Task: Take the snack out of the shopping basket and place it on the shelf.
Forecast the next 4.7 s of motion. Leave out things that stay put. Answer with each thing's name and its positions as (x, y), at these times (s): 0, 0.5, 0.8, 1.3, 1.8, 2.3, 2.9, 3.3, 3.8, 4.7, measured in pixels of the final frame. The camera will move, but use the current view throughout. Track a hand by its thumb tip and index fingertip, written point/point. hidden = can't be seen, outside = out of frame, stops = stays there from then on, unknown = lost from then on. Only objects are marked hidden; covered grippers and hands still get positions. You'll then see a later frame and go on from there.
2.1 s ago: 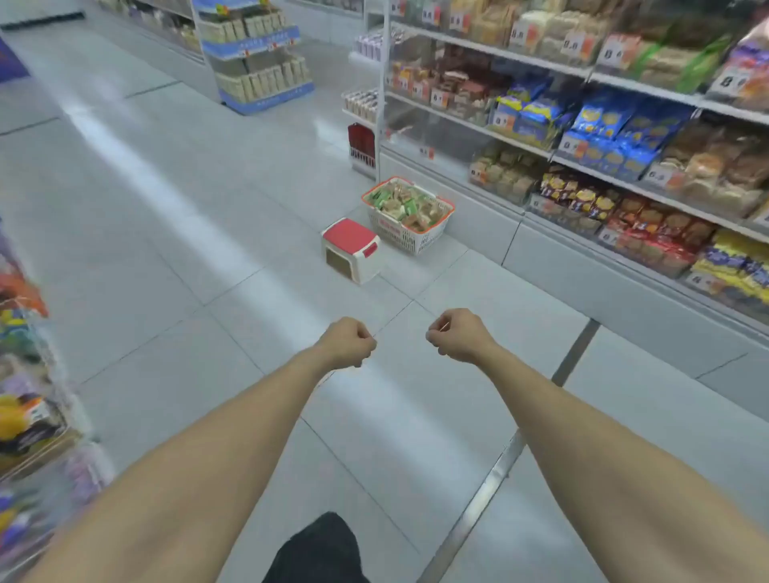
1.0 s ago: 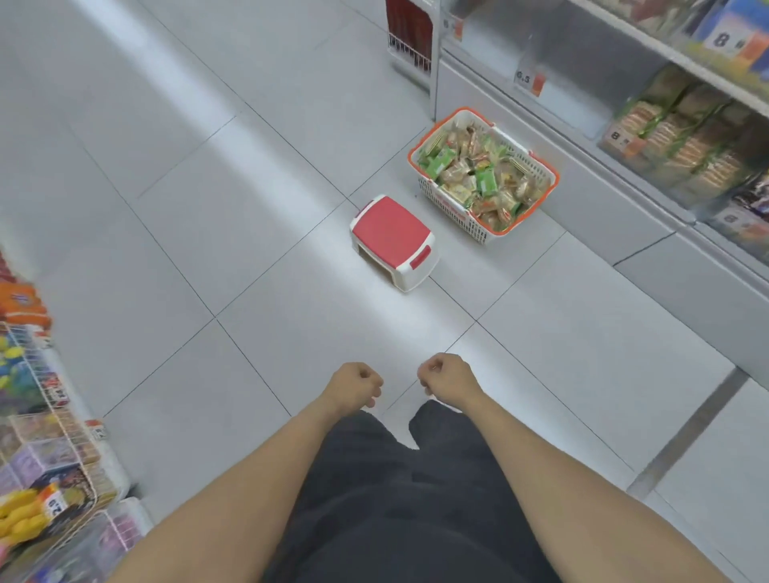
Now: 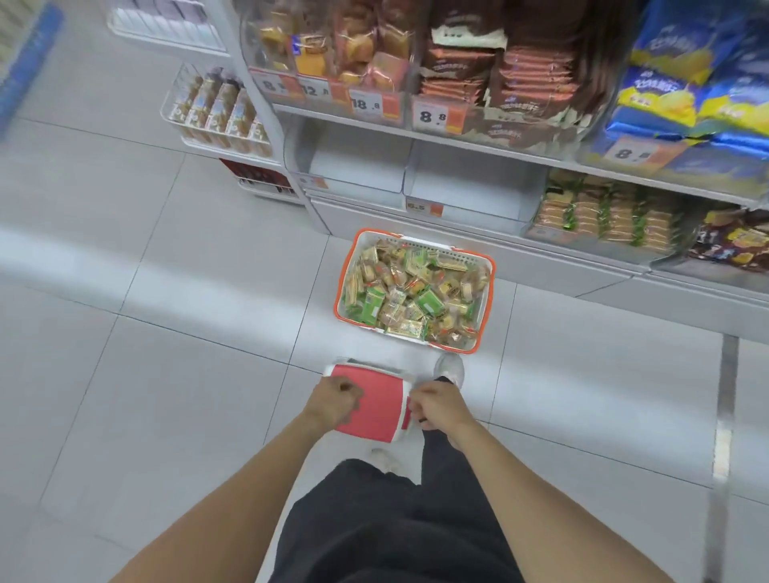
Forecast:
clear-wrapped egg yolk pastry: hidden hidden (391, 305) (394, 311) (405, 275) (390, 270) (381, 228) (371, 199) (360, 131) (334, 109)
left hand: (355, 393)/(357, 404) (368, 309)/(367, 316) (369, 305)/(368, 311) (388, 303)/(385, 298) (401, 257)/(399, 263) (384, 248)/(384, 252) (371, 219)/(372, 217) (355, 192)/(361, 195) (336, 177)/(340, 184) (340, 175)/(345, 173)
right hand: (418, 400)/(409, 406) (427, 302)/(421, 304) (380, 312)/(403, 297) (393, 310)/(399, 306) (421, 253)/(407, 278) (396, 270)/(400, 281) (399, 226)/(395, 222) (370, 207)/(378, 195) (355, 140)/(365, 133) (343, 118)/(347, 115)

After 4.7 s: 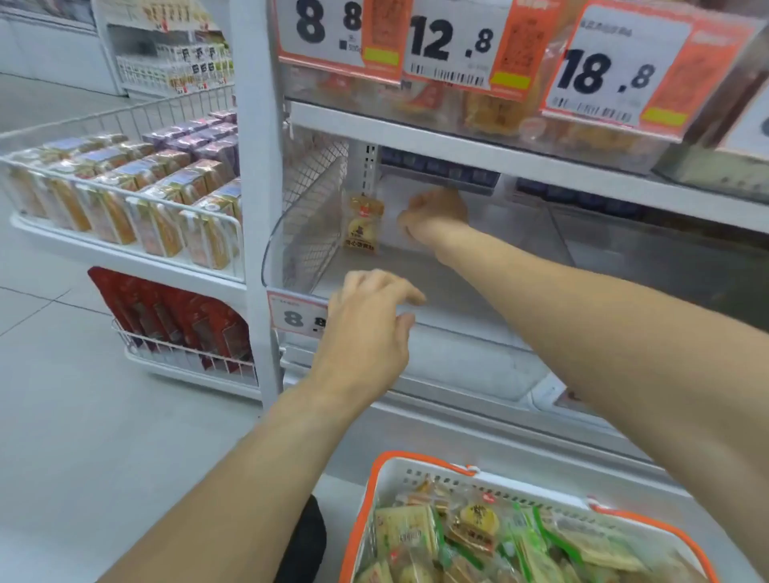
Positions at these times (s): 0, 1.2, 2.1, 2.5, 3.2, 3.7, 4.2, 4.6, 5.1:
green-edged cracker packet: (531, 555) (543, 554) (681, 447) (718, 414) (573, 281) (589, 285) stops
clear-wrapped egg yolk pastry: hidden outside outside outside outside outside outside outside (617, 563)
left hand: (413, 305)/(425, 302) (535, 543)/(525, 536) (657, 466)/(625, 424) (609, 384)/(604, 397) (554, 394)/(565, 410) (563, 427)/(564, 445) outside/(526, 581) (563, 527)/(536, 525) (605, 519)/(583, 522)
right hand: (401, 219)/(409, 215) outside/(546, 516) outside/(728, 427) outside (581, 280)/(604, 285) (628, 283)/(629, 291) outside/(566, 567) outside/(603, 579) (635, 575)/(602, 515)

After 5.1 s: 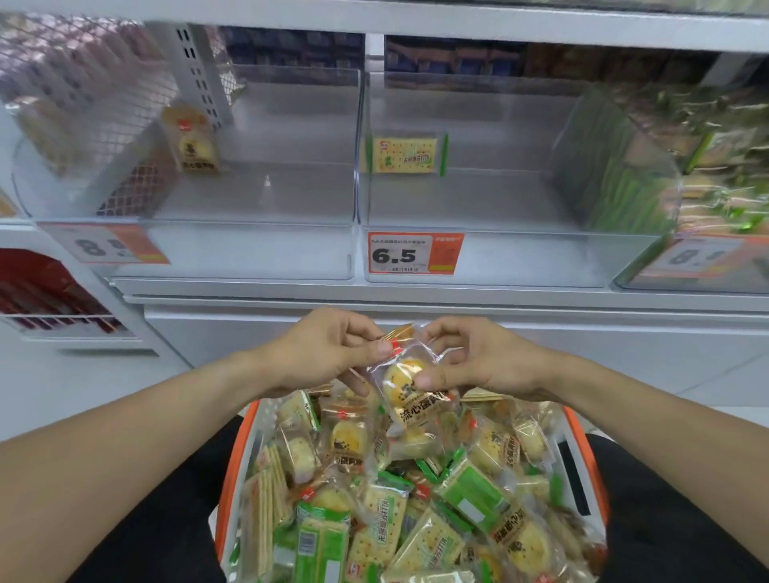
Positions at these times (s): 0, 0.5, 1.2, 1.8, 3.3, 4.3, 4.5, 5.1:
clear-wrapped egg yolk pastry: (408, 381) (338, 353) (183, 152) stops
green-edged cracker packet: hidden hidden hidden hidden (351, 361) (439, 168) (433, 169) (412, 161)
left hand: (393, 350)/(389, 359) (300, 250)/(300, 292) (198, 272)/(203, 288) (256, 299)/(254, 318) (343, 302)/(342, 303) (282, 229)/(294, 223) (294, 234)/(302, 220) (305, 237)/(306, 225)
right hand: (419, 386)/(416, 352) (356, 391)/(355, 333) (194, 180)/(207, 158) (208, 165)/(228, 152) (354, 370)/(352, 349) (473, 175)/(490, 158) (450, 160)/(458, 144) (418, 158)/(431, 137)

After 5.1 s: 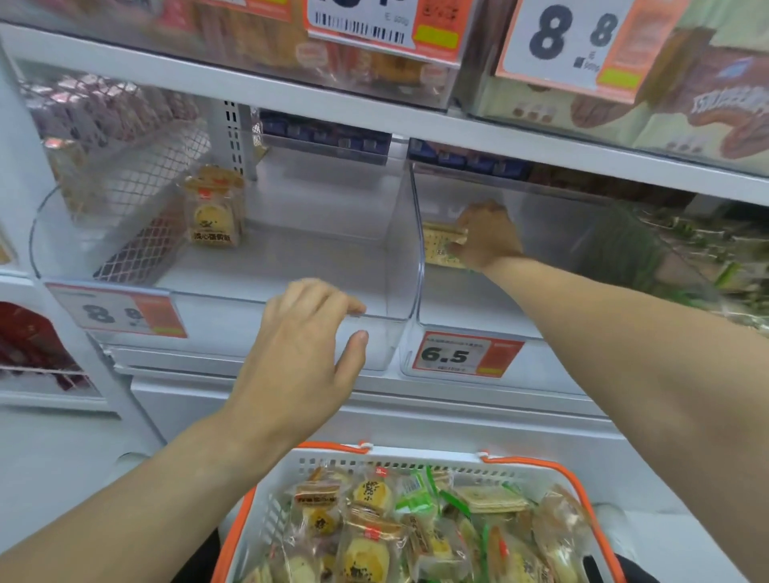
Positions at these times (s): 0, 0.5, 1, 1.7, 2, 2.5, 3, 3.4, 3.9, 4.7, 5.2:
clear-wrapped egg yolk pastry: (367, 555) (367, 555) (382, 553) (394, 477) (352, 373) (228, 233) (213, 231) (201, 222) stops
clear-wrapped egg yolk pastry: (439, 547) (439, 547) (439, 547) (439, 547) (439, 547) (439, 547) (439, 547) (439, 547) (426, 536) (426, 510) (462, 508)
left hand: (360, 331)/(358, 315) (398, 494)/(394, 466) (380, 505)/(374, 500) (382, 407)/(380, 412) (234, 310)/(246, 336) (205, 344)/(203, 359) (210, 333)/(202, 358) (273, 369)/(259, 388) (368, 503)/(332, 517) (455, 520)/(432, 497) (449, 544)/(443, 503)
right hand: (450, 245)/(463, 226) (439, 436)/(447, 431) outside/(435, 549) (427, 505)/(416, 462) (364, 400)/(386, 374) (221, 237)/(244, 224) (209, 226)/(243, 202) (228, 222)/(227, 208) (417, 544)/(414, 504) (431, 563)/(437, 495) (506, 487)/(493, 470)

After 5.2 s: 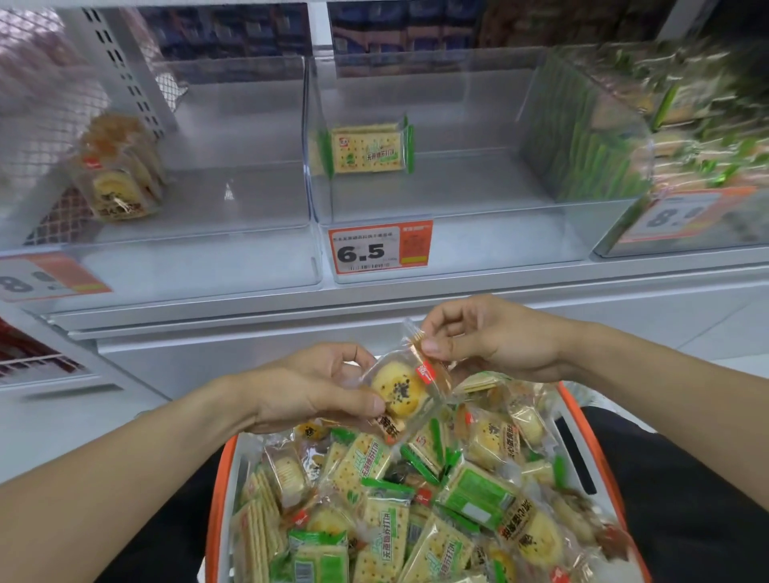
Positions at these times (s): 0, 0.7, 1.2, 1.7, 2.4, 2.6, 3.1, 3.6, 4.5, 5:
clear-wrapped egg yolk pastry: (402, 387) (388, 347) (309, 300) (160, 153) (96, 197) stops
green-edged cracker packet: (481, 385) (481, 385) (481, 385) (481, 385) (481, 385) (481, 385) (452, 380) (421, 375) (391, 348) (396, 265)
left hand: (382, 415)/(383, 386) (379, 386)/(384, 336) (288, 334)/(308, 297) (60, 226)/(59, 196) (78, 247)/(74, 222) (108, 256)/(135, 248) (269, 473)/(303, 443) (347, 391)/(348, 389) (360, 349)/(371, 307) (400, 330)/(372, 289)
right hand: (426, 357)/(420, 348) (411, 325)/(413, 320) (326, 369)/(321, 298) (154, 192)/(193, 167) (109, 206)/(138, 192) (113, 168)/(98, 162) (386, 428)/(383, 418) (417, 363)/(430, 369) (428, 353)/(409, 344) (415, 318)/(404, 305)

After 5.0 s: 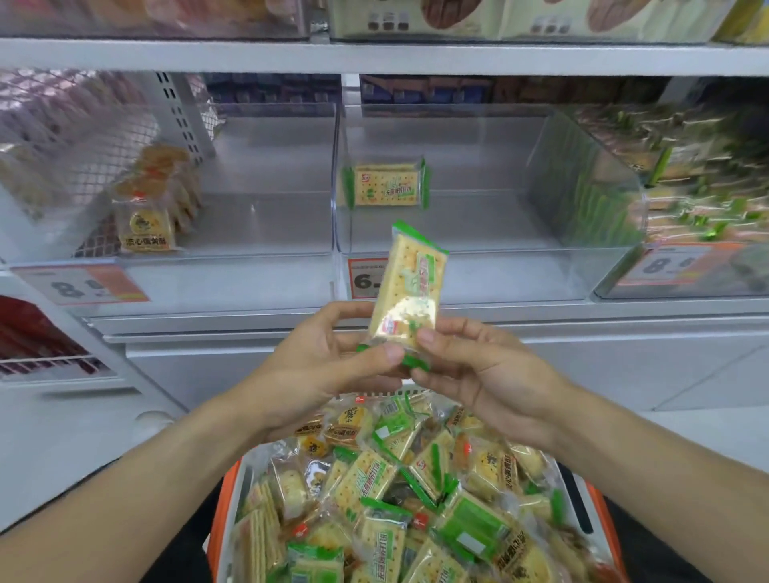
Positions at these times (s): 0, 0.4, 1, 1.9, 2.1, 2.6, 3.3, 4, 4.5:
green-edged cracker packet: (407, 295) (420, 319) (419, 173) (384, 195) stops
green-edged cracker packet: (363, 481) (363, 481) (363, 481) (363, 481) (363, 481) (372, 488) (397, 393) (439, 364) (444, 201)
left hand: (408, 353)/(384, 314) (384, 342)/(400, 304) (345, 297)/(351, 301) (383, 349)/(371, 361) (401, 391)/(384, 395) (377, 462)/(372, 460) (384, 355)/(355, 391) (424, 371)/(417, 331) (378, 292)/(379, 277)
right hand: (422, 344)/(412, 331) (465, 287)/(497, 236) (426, 183)/(446, 148) (415, 164)/(413, 163) (421, 291)/(420, 293) (400, 464)/(426, 464) (418, 389)/(428, 374) (461, 385)/(442, 340) (461, 207)/(468, 180)

